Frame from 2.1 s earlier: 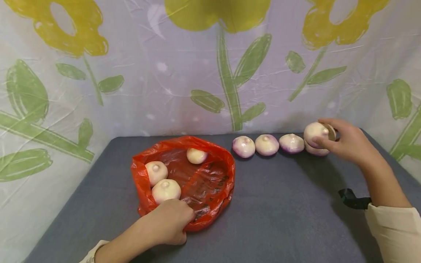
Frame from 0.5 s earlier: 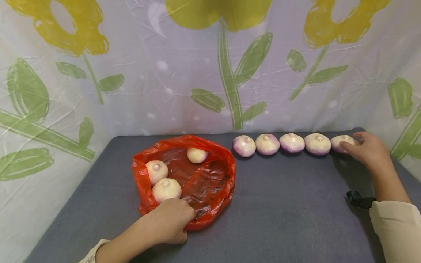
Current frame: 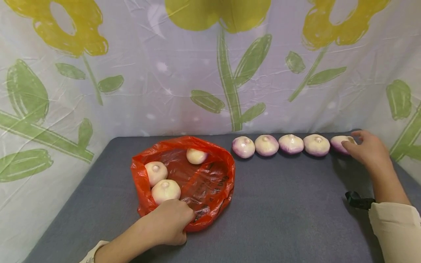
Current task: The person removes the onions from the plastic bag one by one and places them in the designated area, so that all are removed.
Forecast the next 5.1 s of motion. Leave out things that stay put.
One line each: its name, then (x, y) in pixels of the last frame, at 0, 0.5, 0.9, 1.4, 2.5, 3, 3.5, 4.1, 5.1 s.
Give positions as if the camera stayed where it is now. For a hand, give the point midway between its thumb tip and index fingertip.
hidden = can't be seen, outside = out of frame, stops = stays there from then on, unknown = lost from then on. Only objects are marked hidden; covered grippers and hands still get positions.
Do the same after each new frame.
right hand: (345, 137) (338, 132) (327, 129) (320, 129) (306, 134) (246, 150) (208, 166) (203, 172) (190, 159)

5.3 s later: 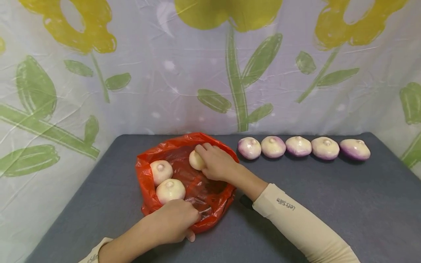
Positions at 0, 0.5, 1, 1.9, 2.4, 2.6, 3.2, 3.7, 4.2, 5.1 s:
peeled white-purple onion: (199, 159) (200, 171) (200, 174) (217, 167) (228, 165) (232, 163) (248, 158) (254, 162) (253, 169) (253, 172)
right hand: (195, 161) (191, 170) (191, 174) (208, 165) (219, 164) (223, 162) (238, 155) (245, 159) (243, 165) (244, 164)

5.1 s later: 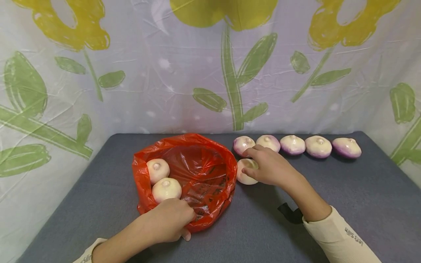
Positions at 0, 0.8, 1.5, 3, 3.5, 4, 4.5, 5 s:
peeled white-purple onion: (157, 170) (157, 170) (157, 170) (195, 165) (197, 156) (197, 160) (196, 167) (199, 171)
right hand: (239, 163) (204, 160) (164, 172) (183, 163) (189, 153) (188, 159) (189, 174) (191, 176)

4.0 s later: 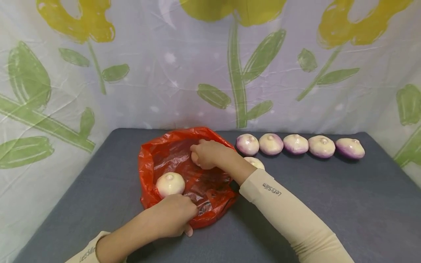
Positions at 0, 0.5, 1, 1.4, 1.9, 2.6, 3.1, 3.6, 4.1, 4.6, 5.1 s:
peeled white-purple onion: (199, 157) (199, 164) (201, 168) (202, 169) (202, 168) (233, 168) (263, 161) (277, 158) (278, 160) (277, 169) (278, 170)
right hand: (191, 156) (191, 171) (194, 173) (194, 173) (194, 170) (224, 172) (251, 166) (265, 158) (265, 161) stops

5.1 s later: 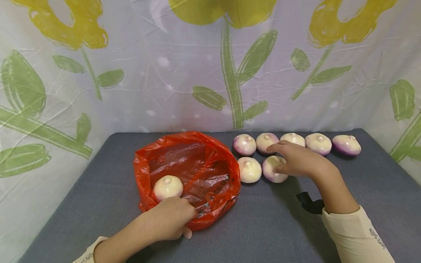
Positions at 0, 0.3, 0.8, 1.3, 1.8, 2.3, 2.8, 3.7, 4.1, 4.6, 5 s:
peeled white-purple onion: (168, 188) (168, 188) (168, 188) (168, 188) (168, 188) (168, 188) (170, 188) (186, 184) (198, 183) (218, 178) (240, 176)
right hand: (265, 160) (264, 160) (263, 159) (233, 157) (183, 177) (168, 191) (162, 193) (178, 189) (190, 187) (210, 183) (232, 182)

